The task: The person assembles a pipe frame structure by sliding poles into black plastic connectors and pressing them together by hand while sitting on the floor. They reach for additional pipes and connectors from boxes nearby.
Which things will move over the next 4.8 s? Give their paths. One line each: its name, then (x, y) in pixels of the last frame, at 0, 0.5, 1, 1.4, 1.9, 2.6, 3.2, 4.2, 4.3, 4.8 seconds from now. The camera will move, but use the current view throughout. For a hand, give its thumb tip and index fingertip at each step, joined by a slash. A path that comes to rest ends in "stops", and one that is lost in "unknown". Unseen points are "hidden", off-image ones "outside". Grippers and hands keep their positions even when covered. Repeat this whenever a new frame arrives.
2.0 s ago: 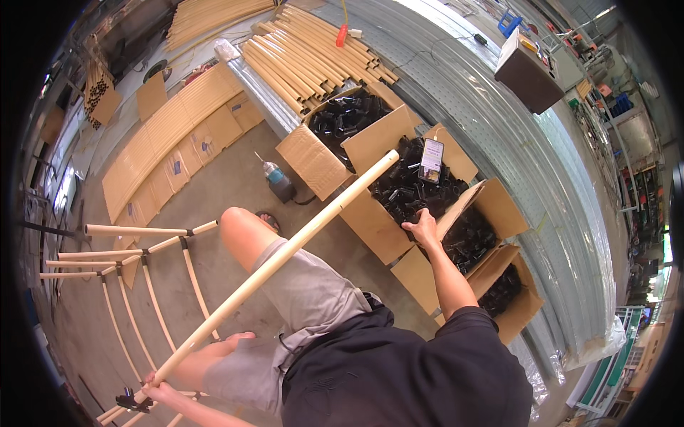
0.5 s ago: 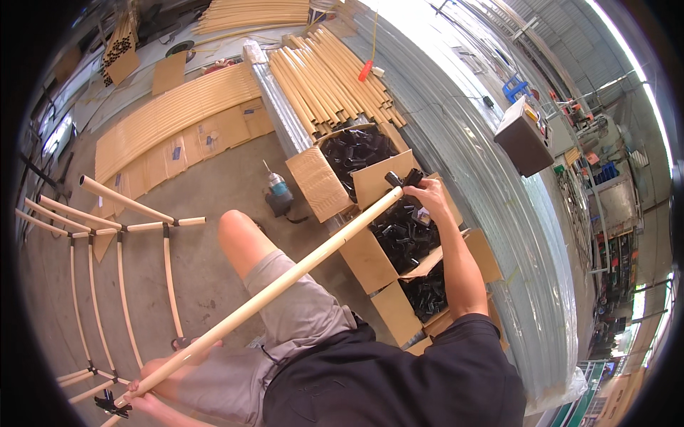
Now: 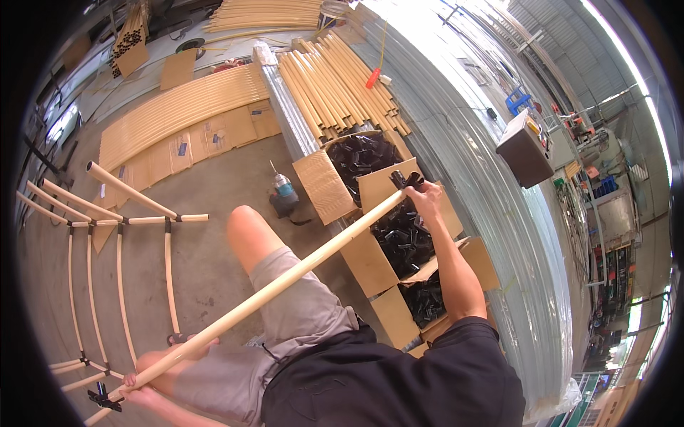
long beige pipe: (274, 288) (255, 311) (215, 334) (205, 325) (163, 329) (166, 330) (166, 331) (250, 261) stops
black pipe connector: (104, 399) (108, 405) (107, 405) (105, 398) (108, 390) (109, 385) (110, 389) (104, 386) (106, 393) (112, 401)
black pipe connector: (407, 180) (400, 181) (410, 179) (384, 182) (254, 247) (222, 282) (181, 318) (132, 360) (132, 366) (137, 369)
left hand: (120, 387)/(128, 383) (123, 394)/(130, 386) (129, 396)/(133, 383) (124, 384)/(130, 371) (123, 359)/(130, 351) (128, 352)/(135, 346) (130, 357)/(137, 348) (117, 359)/(125, 353) (116, 363)/(124, 358) (118, 373)/(125, 368)
right hand: (407, 189)/(409, 189) (406, 186)/(408, 188) (406, 178)/(410, 180) (381, 184)/(392, 187) (243, 240)/(256, 240) (235, 288)/(237, 273) (192, 321)/(186, 305) (416, 238)/(419, 233) (396, 236)/(397, 228) (397, 237)/(398, 231)

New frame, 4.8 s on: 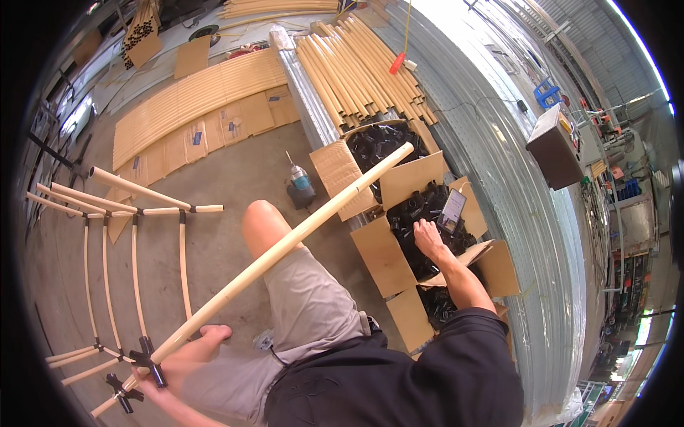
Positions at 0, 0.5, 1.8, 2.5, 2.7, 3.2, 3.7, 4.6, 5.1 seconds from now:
long beige pipe: (267, 259) (259, 260) (264, 267) (265, 267) (268, 269) (235, 282) (224, 291) (223, 269) (218, 302)
black pipe connector: (149, 361) (145, 363) (153, 367) (153, 369) (157, 368) (159, 358) (159, 354) (156, 345) (159, 346)
black pipe connector: (421, 225) (426, 175) (417, 151) (407, 152) (414, 152) (405, 141) (403, 142) (272, 204) (239, 281)
left hand: (129, 365)/(137, 360) (128, 366)/(136, 360) (137, 375)/(139, 365) (137, 378)/(139, 367) (138, 377)/(140, 367) (137, 368)/(144, 362) (136, 365)/(143, 363) (137, 356)/(141, 351) (136, 358)/(140, 353)
right hand: (417, 235)/(419, 229) (426, 171)/(429, 173) (411, 142)/(414, 142) (399, 151)/(404, 142) (406, 156)/(411, 144) (404, 148)/(404, 132) (401, 152)/(395, 137) (276, 235)/(274, 197) (242, 299)/(236, 264)

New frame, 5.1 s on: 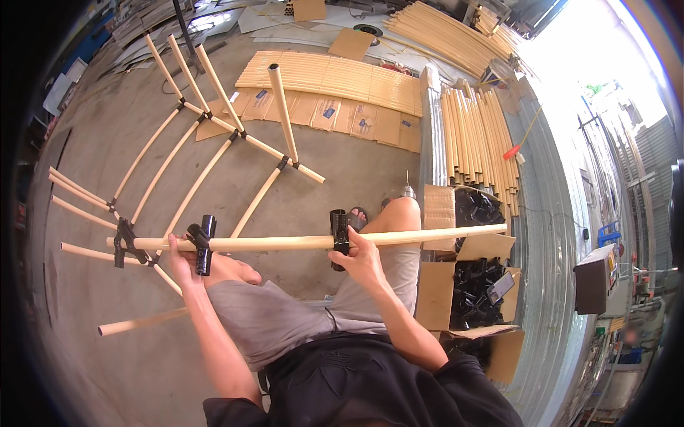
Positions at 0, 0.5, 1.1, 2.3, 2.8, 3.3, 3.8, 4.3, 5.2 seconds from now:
long beige pipe: (305, 243) (342, 235) (319, 235) (334, 238) (335, 238) (337, 238) (334, 240) (334, 242) (326, 246)
black pipe connector: (127, 243) (119, 242) (116, 249) (116, 254) (115, 261) (116, 262) (117, 265) stops
black pipe connector: (202, 243) (177, 241) (163, 242) (164, 247) (162, 252) (164, 254) (166, 257) (166, 261) (170, 263)
black pipe connector: (340, 238) (312, 227) (256, 238) (260, 244) (258, 246) (261, 247) (264, 248) (266, 250) (272, 252)
black pipe connector: hidden hidden (460, 320) (501, 225) (504, 218) (506, 216) (505, 209) (499, 204) (447, 224)
left hand: (168, 237)/(176, 236) (155, 233)/(167, 230) (145, 233)/(155, 234) (146, 241)/(155, 240) (145, 249)/(152, 246) (147, 250)/(155, 247) (146, 255)/(155, 251) stops
right hand: (334, 252)/(345, 224) (311, 250)/(320, 232) (455, 321)/(466, 320) (503, 212)/(501, 222) (500, 208)/(499, 214) (504, 208)/(502, 213) (500, 204)/(499, 212) (494, 199)/(495, 204) (444, 229)/(451, 215)

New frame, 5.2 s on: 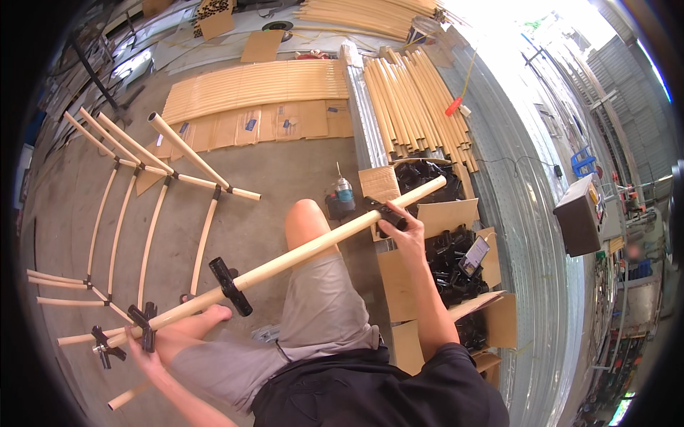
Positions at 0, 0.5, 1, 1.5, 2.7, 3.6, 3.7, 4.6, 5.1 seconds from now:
long beige pipe: (280, 264) (263, 280) (217, 302) (234, 315) (196, 361) (120, 415) (119, 414) hidden hidden
black pipe connector: (106, 347) (109, 353) (98, 361) (119, 393) outside hidden hidden hidden hidden
black pipe connector: (144, 326) (151, 332) (145, 335) (171, 352) (157, 410) hidden hidden hidden hidden
black pipe connector: (230, 286) (239, 290) (239, 286) (266, 291) (197, 361) (122, 416) (121, 415) hidden hidden
black pipe connector: (386, 213) (383, 210) (361, 210) (374, 207) (270, 139) (111, 381) (120, 395) hidden hidden
teal cordless drill: (342, 197) (342, 197) (342, 197) (342, 197) (357, 202) hidden hidden outside outside
left hand: (126, 328)/(132, 323) (130, 333)/(136, 325) (131, 341)/(137, 341) (156, 369)/(162, 364) (198, 365)/(200, 363) (119, 418)/(128, 419) (117, 417)/(125, 417) unknown
right hand: (383, 222)/(389, 202) (378, 244)/(381, 237) (363, 195)/(359, 211) (375, 189)/(376, 202) (353, 215)/(369, 204) (337, 408)/(355, 403) (327, 417)/(344, 414) (261, 426)/outside outside

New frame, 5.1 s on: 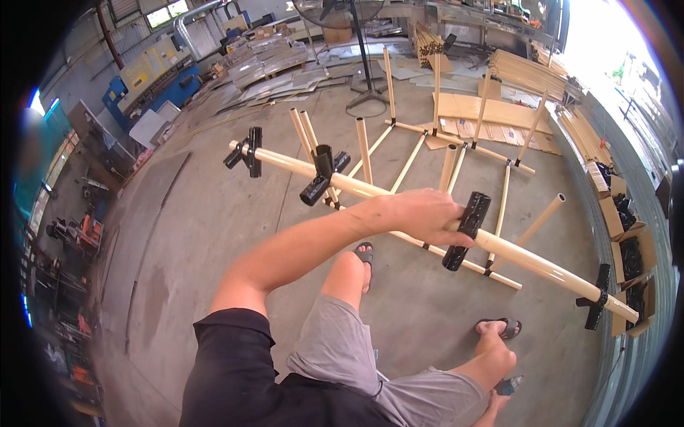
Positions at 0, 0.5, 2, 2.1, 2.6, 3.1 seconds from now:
long beige pipe: (422, 213) (417, 193) (430, 150) (435, 150) (407, 127) (405, 125)
black pipe connector: (246, 152) (249, 140) (305, 100) (298, 91) (302, 100) (301, 100)
black pipe connector: (324, 175) (324, 159) (395, 134) (400, 135) (382, 119) (379, 117)
black pipe connector: (466, 231) (462, 206) (490, 178) (494, 178) (504, 177) (499, 173)
black pipe connector: (596, 297) (591, 267) (565, 220) (566, 219) (511, 167) (503, 165)
left hand: (468, 246)/(451, 225) (462, 224)/(455, 205) (281, 110)/(274, 95) (290, 107)/(284, 88) (290, 99)/(296, 94) (289, 99)/(294, 94)
right hand: (498, 388)/(507, 392) (522, 358)/(534, 354) (498, 188)/(506, 186) (501, 189)/(510, 187) (509, 188)/(519, 186) (506, 184)/(515, 182)

